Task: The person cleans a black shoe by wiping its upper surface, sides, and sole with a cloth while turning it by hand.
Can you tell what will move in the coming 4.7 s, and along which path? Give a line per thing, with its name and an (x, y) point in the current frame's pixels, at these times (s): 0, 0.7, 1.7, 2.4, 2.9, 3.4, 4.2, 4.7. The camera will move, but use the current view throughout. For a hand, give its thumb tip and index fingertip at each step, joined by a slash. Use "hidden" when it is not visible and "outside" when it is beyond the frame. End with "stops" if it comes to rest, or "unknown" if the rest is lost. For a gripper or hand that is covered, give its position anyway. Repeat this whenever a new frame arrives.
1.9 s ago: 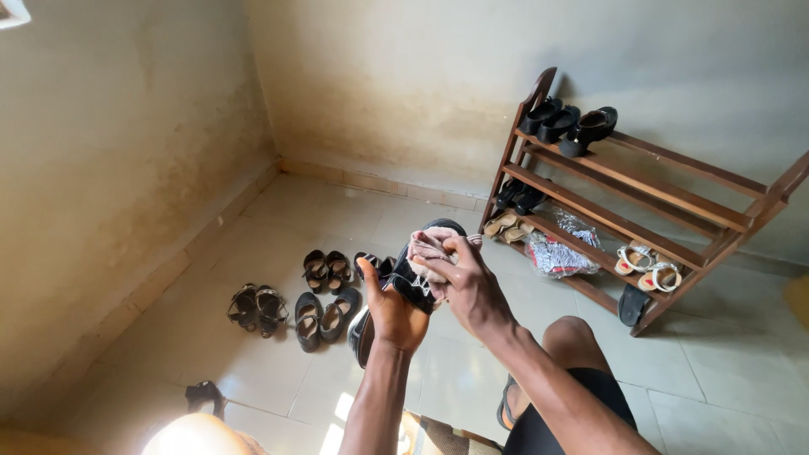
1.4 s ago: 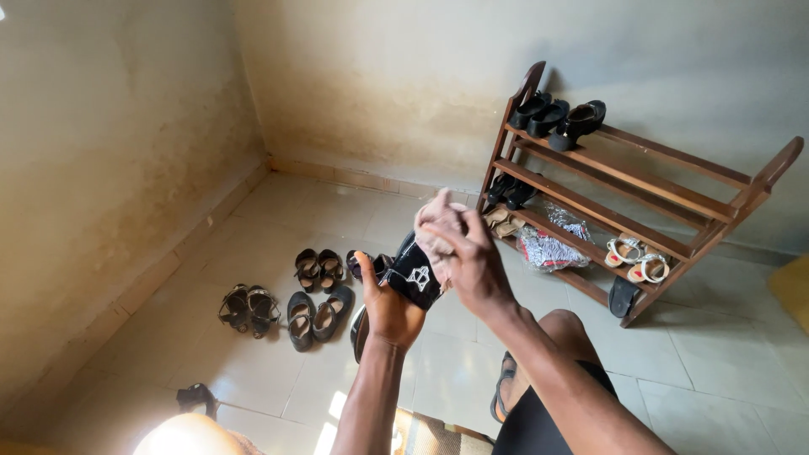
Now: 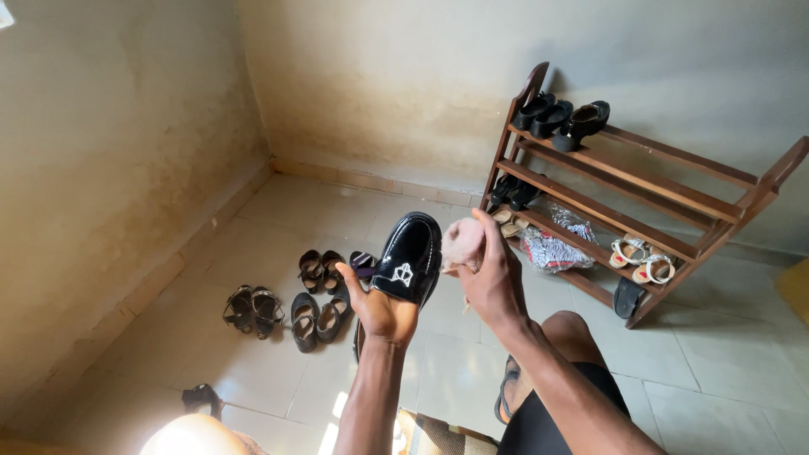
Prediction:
black patent loafer with silver emblem: (401, 276) (403, 278) (406, 275) (409, 281) (402, 271) (411, 276) (399, 315) (411, 310)
pink cleaning cloth: (461, 245) (440, 278) (432, 255) (441, 252) (431, 317) (451, 279) (429, 263) (432, 255)
left hand: (336, 267)/(404, 242) (340, 269)/(410, 241) (348, 265)/(412, 241) (363, 257)/(419, 242) (335, 265)/(405, 241) (346, 269)/(417, 246) (467, 308)/(472, 296) (480, 325)/(478, 305)
right hand: (457, 262)/(467, 219) (437, 274)/(434, 259) (433, 270)/(439, 254) (441, 230)/(441, 214) (436, 285)/(444, 270) (454, 262)/(462, 250) (432, 276)/(417, 275) (451, 266)/(437, 264)

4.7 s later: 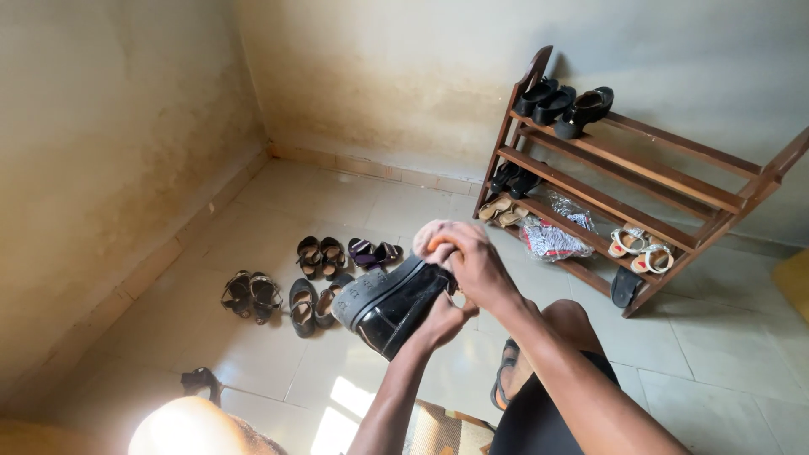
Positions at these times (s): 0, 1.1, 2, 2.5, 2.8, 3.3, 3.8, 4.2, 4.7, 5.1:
black patent loafer with silver emblem: (410, 297) (403, 301) (405, 300) (405, 305) (406, 299) (416, 267) (422, 259) (429, 260) (437, 258) (398, 265)
pink cleaning cloth: (431, 241) (424, 267) (434, 272) (417, 278) (434, 244) (478, 270) (455, 295) (470, 286) (479, 273) (420, 305)
left hand: (478, 312)/(477, 292) (481, 306)/(479, 278) (481, 321)/(468, 295) (479, 314)/(468, 291) (487, 308)/(465, 274) (443, 270)/(454, 270) (449, 293)/(457, 288) (456, 298)/(458, 271) (453, 297)/(454, 294) (368, 263)/(384, 245)
right hand: (450, 252)/(436, 250) (429, 265)/(423, 268) (444, 277)/(443, 281) (429, 268)/(427, 288) (459, 254)/(437, 246) (494, 251)/(491, 228) (465, 286)/(467, 260) (482, 248)/(468, 240) (493, 237)/(482, 246) (416, 298)/(422, 278)

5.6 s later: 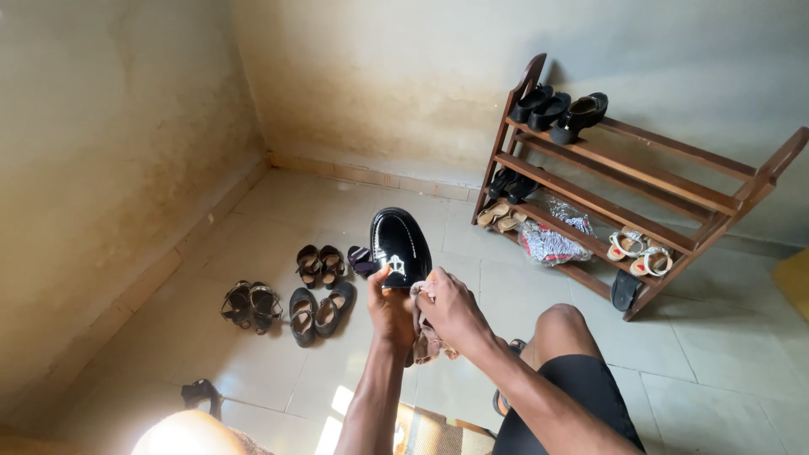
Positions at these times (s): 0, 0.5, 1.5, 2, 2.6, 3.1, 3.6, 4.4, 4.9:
black patent loafer with silver emblem: (402, 269) (415, 263) (393, 256) (405, 263) (405, 261) (415, 262) (422, 257) (419, 254) (403, 266)
pink cleaning cloth: (422, 322) (446, 335) (423, 279) (440, 292) (432, 289) (449, 307) (442, 307) (433, 307) (454, 299)
left hand: (385, 270)/(406, 259) (424, 281)/(440, 286) (419, 280)/(414, 275) (405, 272)/(406, 263) (407, 282)/(406, 261) (418, 273)/(419, 264) (427, 281)/(429, 266) (418, 267)/(420, 258) (394, 259)/(399, 255)
right hand: (421, 294)/(434, 289) (445, 283)/(448, 285) (420, 239)/(438, 227) (442, 301)/(449, 279) (446, 310)/(439, 285) (455, 302)/(457, 280) (449, 316)/(447, 290) (444, 322)/(441, 301) (465, 308)/(456, 296)

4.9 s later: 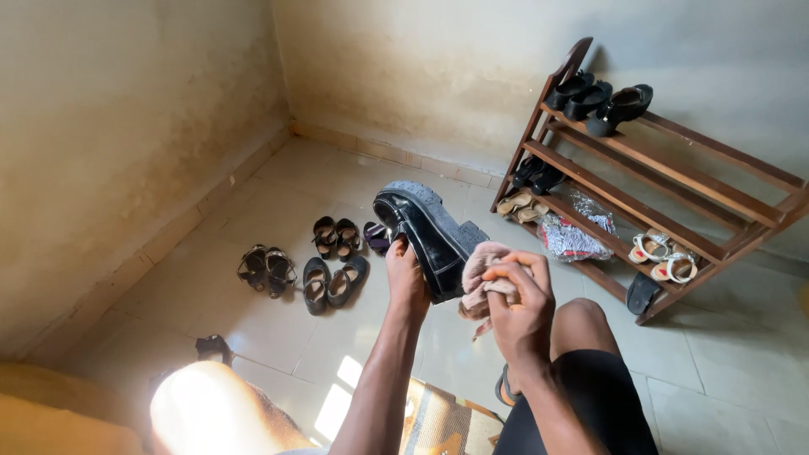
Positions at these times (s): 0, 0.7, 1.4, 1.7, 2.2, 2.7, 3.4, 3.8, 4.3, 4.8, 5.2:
black patent loafer with silver emblem: (430, 241) (447, 241) (429, 239) (433, 238) (441, 231) (428, 230) (437, 231) (432, 231) (439, 235) (469, 256) (438, 246)
pink cleaning cloth: (483, 278) (477, 293) (489, 252) (487, 259) (482, 270) (470, 265) (475, 245) (464, 245) (465, 235) (502, 161) (461, 246)
left hand: (421, 234)/(426, 230) (420, 231)/(428, 221) (419, 230)/(422, 224) (428, 234)/(429, 228) (445, 242)/(445, 231) (429, 234)/(432, 229) (439, 234)/(441, 224) (433, 234)/(435, 226) (439, 237)/(443, 231) (457, 250)/(460, 244) (439, 242)/(442, 234)
right hand: (493, 289)/(486, 275) (487, 287)/(499, 269) (502, 277)/(494, 242) (493, 279)/(492, 249) (484, 267)/(486, 240) (476, 267)/(476, 239) (486, 252)/(492, 232) (475, 257)/(477, 238) (474, 247)/(480, 232) (528, 141)/(533, 111) (471, 270)/(468, 243)

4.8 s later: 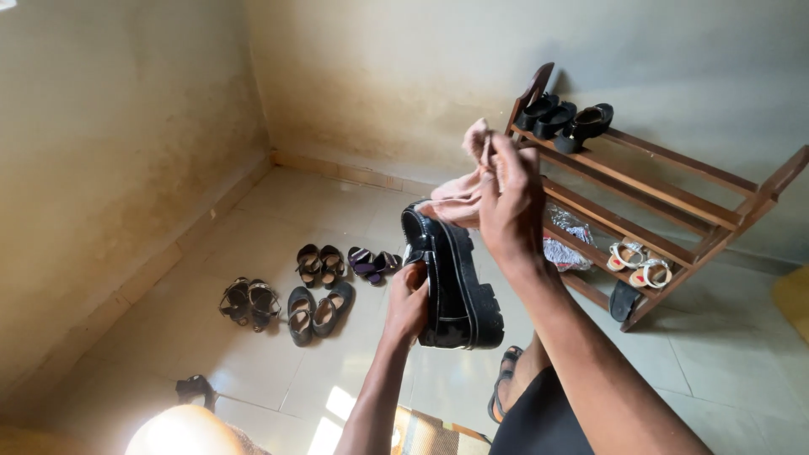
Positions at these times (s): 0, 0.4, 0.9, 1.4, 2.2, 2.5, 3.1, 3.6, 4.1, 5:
black patent loafer with silver emblem: (446, 278) (415, 270) (457, 285) (419, 274) (437, 279) (411, 272) (444, 284) (420, 273) (436, 287) (406, 263)
pink cleaning cloth: (468, 187) (436, 269) (468, 193) (433, 259) (438, 231) (431, 266) (451, 238) (460, 227) (436, 241) (419, 292)
left hand: (434, 273)/(437, 266) (416, 266)/(419, 257) (444, 283)/(433, 267) (419, 270)/(420, 260) (425, 273)/(426, 265) (409, 272)/(411, 260) (431, 275)/(430, 267) (411, 269)/(414, 260) (428, 282)/(421, 270) (403, 279)/(401, 264)
right hand: (490, 167)/(492, 140) (447, 293)/(443, 265) (473, 209)/(486, 185) (445, 278)/(442, 250) (449, 253)/(448, 219) (440, 292)/(433, 263) (452, 259)/(453, 224) (460, 236)/(473, 214) (436, 272)/(437, 248) (426, 308)/(422, 283)

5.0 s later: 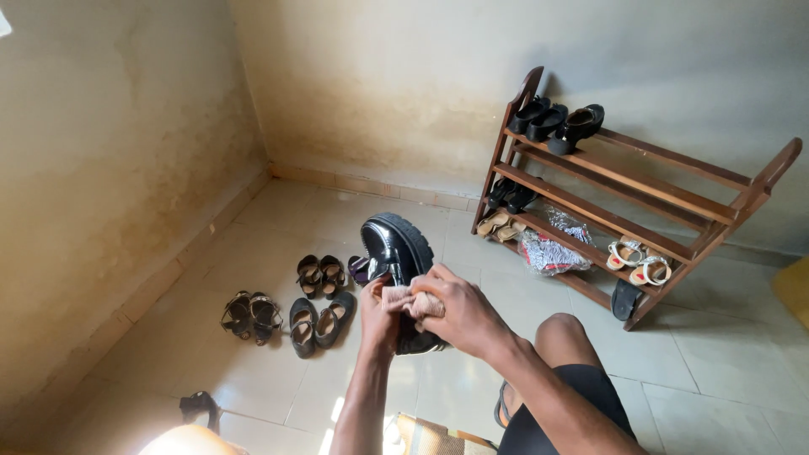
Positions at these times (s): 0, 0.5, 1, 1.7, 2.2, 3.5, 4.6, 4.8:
black patent loafer with silver emblem: (402, 273) (398, 253) (418, 271) (409, 263) (406, 276) (387, 302) (401, 311) (389, 319)
pink cleaning cloth: (415, 302) (408, 280) (445, 274) (457, 246) (431, 258) (450, 270) (453, 252) (475, 261)
left hand: (400, 290)/(397, 274) (402, 286)/(408, 278) (433, 294)/(432, 272) (363, 262)/(410, 246) (382, 271)/(414, 252) (432, 288)/(444, 287) (450, 301)/(452, 297) (447, 306)/(448, 290)
right hand: (422, 318)/(417, 293) (410, 298)/(403, 275) (448, 281)/(448, 263) (464, 244)/(477, 226) (448, 260)/(452, 237) (459, 253)/(443, 242) (463, 250)/(450, 242) (421, 286)/(405, 289)

